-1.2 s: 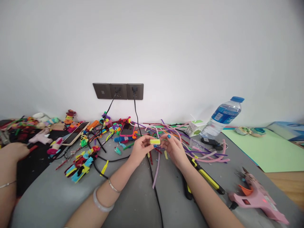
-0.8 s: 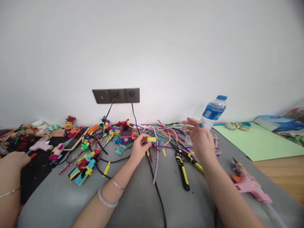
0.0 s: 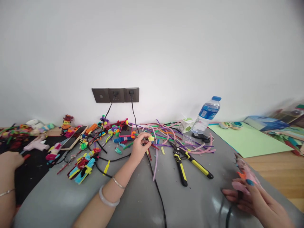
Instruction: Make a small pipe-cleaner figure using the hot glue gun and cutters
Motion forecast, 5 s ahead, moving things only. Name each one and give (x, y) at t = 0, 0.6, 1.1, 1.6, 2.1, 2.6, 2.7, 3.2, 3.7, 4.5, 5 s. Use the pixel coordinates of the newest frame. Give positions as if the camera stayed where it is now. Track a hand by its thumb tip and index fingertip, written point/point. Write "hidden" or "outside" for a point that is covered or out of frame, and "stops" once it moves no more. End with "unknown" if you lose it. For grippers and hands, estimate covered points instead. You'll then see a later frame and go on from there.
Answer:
folded yellow pipe-cleaner body: (151, 139) (148, 136) (146, 134) (146, 133) (147, 134) (147, 134) (147, 134) (147, 134) (146, 133) (144, 132) (142, 131)
pink hot glue gun: (247, 181) (216, 136) (177, 127) (170, 133) (170, 134) (169, 135) (170, 134) (170, 135) (168, 135) stops
left hand: (152, 142)/(152, 137) (148, 135)/(147, 133) (146, 133)/(145, 133) (145, 133)/(145, 133) (147, 134)/(146, 133) (146, 134)/(146, 132) (146, 134)/(146, 132) (146, 134)/(146, 133) (145, 133)/(145, 132) (143, 132)/(142, 131) (142, 132)/(140, 129)
right hand: (240, 179)/(234, 182) (211, 150)/(219, 143) (178, 127)/(168, 135) (175, 138)/(169, 149) (174, 138)/(169, 150) (173, 139)/(167, 148) (173, 139)/(168, 148) (172, 139)/(168, 147) (172, 140)/(169, 147) (172, 141)/(171, 151) (170, 141)/(172, 152)

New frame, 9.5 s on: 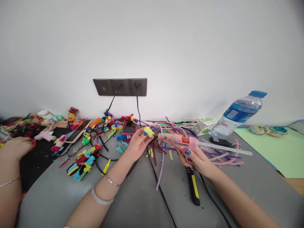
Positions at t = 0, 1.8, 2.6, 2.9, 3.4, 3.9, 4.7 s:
folded yellow pipe-cleaner body: (149, 131) (149, 133) (149, 134) (149, 134) (148, 133) (148, 133) (154, 139)
pink hot glue gun: (180, 142) (293, 210) (285, 204) stops
short yellow pipe-cleaner piece: (152, 153) (152, 153) (152, 153) (156, 153) (156, 150) (157, 147) (172, 137)
left hand: (147, 133)/(145, 129) (147, 134)/(146, 131) (148, 134)/(148, 132) (148, 134)/(147, 132) (147, 134)/(147, 132) (147, 133)/(146, 132) (153, 139)/(153, 135)
right hand: (184, 149)/(184, 160) (241, 204)/(244, 212) (155, 153)/(154, 156) (154, 156)/(153, 155) (154, 154)/(153, 153) (160, 151)/(160, 151) (170, 139)/(170, 139)

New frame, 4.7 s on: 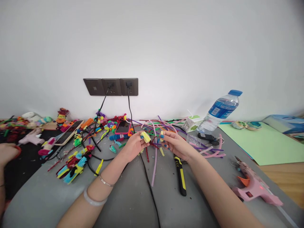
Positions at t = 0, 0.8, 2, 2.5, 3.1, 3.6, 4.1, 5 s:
folded yellow pipe-cleaner body: (146, 137) (148, 140) (148, 139) (149, 139) (151, 141) (152, 144) (152, 143) (151, 139)
short yellow pipe-cleaner piece: (162, 134) (157, 137) (158, 135) (162, 138) (158, 142) (155, 144) (155, 144) (153, 139)
left hand: (144, 137)/(145, 134) (147, 139)/(148, 136) (148, 139)/(149, 137) (148, 138)/(149, 135) (150, 140)/(152, 137) (151, 142)/(153, 139) (152, 142)/(153, 139) (150, 139)/(150, 136)

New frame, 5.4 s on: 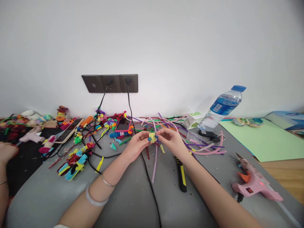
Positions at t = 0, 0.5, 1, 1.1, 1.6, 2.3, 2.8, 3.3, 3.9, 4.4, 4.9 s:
folded yellow pipe-cleaner body: (152, 137) (152, 138) (152, 138) (152, 138) (152, 139) (140, 129) (142, 130) stops
short yellow pipe-cleaner piece: (154, 137) (154, 138) (154, 138) (154, 138) (154, 139) (142, 129) (144, 130) stops
short yellow pipe-cleaner piece: hidden hidden hidden hidden hidden (143, 150) (143, 150) (143, 150) (143, 150) (144, 152) (152, 141)
left hand: (152, 138)/(151, 134) (152, 138)/(150, 134) (152, 139)/(151, 135) (152, 139)/(151, 135) (152, 138)/(152, 135) (139, 129)/(137, 126) (140, 131)/(140, 126) (143, 132)/(143, 126) (143, 133)/(143, 128) (144, 133)/(143, 129) (143, 131)/(141, 128)
right hand: (155, 136)/(156, 136) (156, 136)/(156, 136) (156, 136)/(156, 138) (156, 136)/(156, 138) (156, 137)/(156, 139) (151, 147)/(143, 149) (149, 151)/(145, 154) (148, 151)/(146, 153) (148, 152)/(143, 151) (150, 151)/(147, 153) (156, 141)/(148, 140)

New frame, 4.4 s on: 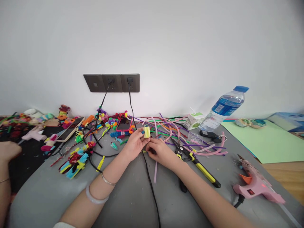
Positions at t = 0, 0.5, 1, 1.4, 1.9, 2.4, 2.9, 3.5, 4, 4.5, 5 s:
folded yellow pipe-cleaner body: (147, 132) (145, 131) (145, 131) (146, 131) (146, 131) (148, 134) (152, 138) (153, 140) (154, 142) (154, 139) (154, 139)
short yellow pipe-cleaner piece: (149, 132) (147, 131) (147, 131) (148, 131) (148, 131) (150, 134) (154, 137) hidden hidden hidden hidden
short yellow pipe-cleaner piece: (145, 151) (153, 141) (155, 133) (161, 130) (160, 130) (157, 136) (157, 138) (155, 141) (155, 142) (155, 139) hidden
left hand: (145, 132)/(144, 128) (143, 131)/(142, 127) (144, 132)/(142, 128) (144, 131)/(143, 128) (145, 132)/(144, 128) (147, 133)/(145, 129) (151, 138)/(151, 133) (153, 139)/(152, 136) (155, 141)/(153, 138) (154, 138)/(151, 136) (153, 139)/(152, 135)
right hand: (150, 151)/(148, 152) (157, 141)/(149, 140) (156, 136)/(154, 134) (159, 132)/(158, 127) (164, 129)/(165, 129) (162, 133)/(162, 134) (161, 135)/(161, 135) (159, 137)/(158, 139) (159, 137)/(158, 139) (159, 134)/(162, 132) (153, 143)/(158, 139)

